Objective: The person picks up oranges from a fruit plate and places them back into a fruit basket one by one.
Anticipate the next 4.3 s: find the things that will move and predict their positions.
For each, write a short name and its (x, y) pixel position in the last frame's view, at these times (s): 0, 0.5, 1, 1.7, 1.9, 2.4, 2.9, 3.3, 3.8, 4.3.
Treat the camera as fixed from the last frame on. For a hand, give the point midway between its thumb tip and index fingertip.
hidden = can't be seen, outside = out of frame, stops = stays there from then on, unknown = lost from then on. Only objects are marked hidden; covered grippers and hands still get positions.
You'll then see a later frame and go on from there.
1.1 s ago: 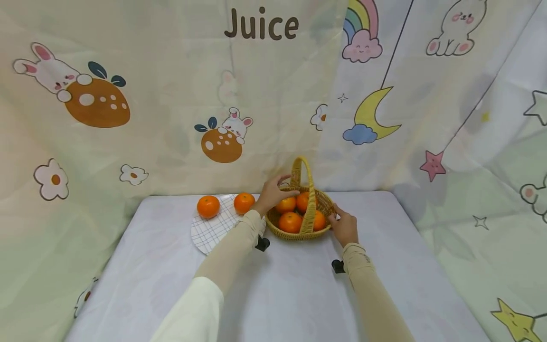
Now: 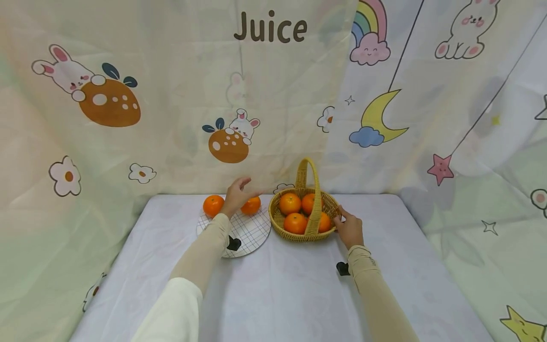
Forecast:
orange: (250, 204) (250, 204) (250, 204) (250, 204) (250, 204) (250, 204) (250, 200) (255, 196) (267, 193) (277, 197)
left hand: (257, 185) (255, 190) (254, 193) (254, 197) (254, 197) (255, 198) (255, 196) (260, 192) (273, 190) (282, 194)

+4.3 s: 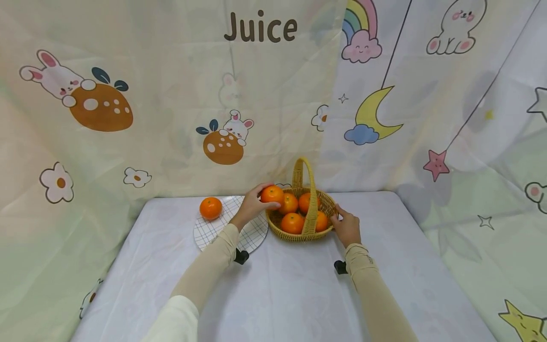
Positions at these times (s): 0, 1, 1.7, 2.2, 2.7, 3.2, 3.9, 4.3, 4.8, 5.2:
left hand: (278, 194) (282, 201) (282, 203) (277, 199) (246, 189) (221, 190) (206, 196) (208, 199) stops

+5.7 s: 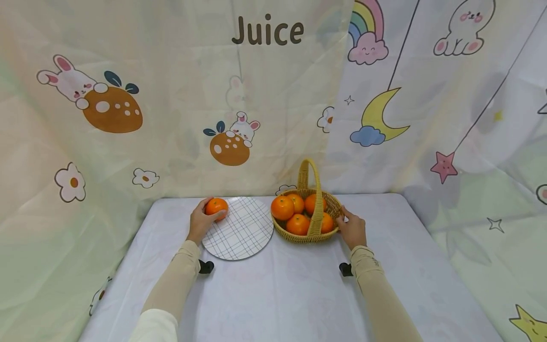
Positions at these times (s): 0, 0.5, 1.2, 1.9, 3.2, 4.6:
orange: (216, 209) (220, 201) (245, 191) (273, 191) (305, 192) (313, 200)
left hand: (218, 204) (222, 196) (247, 188) (276, 187) (312, 189) (323, 199)

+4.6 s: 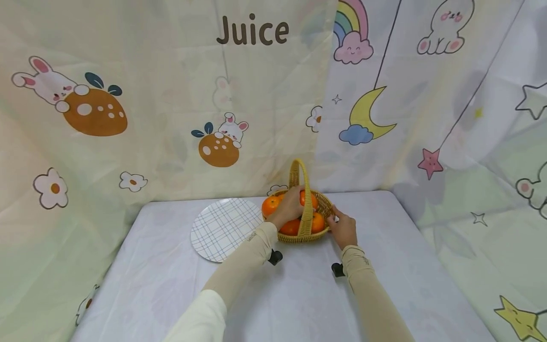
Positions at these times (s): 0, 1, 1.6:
left hand: (313, 198) (306, 194) (296, 188)

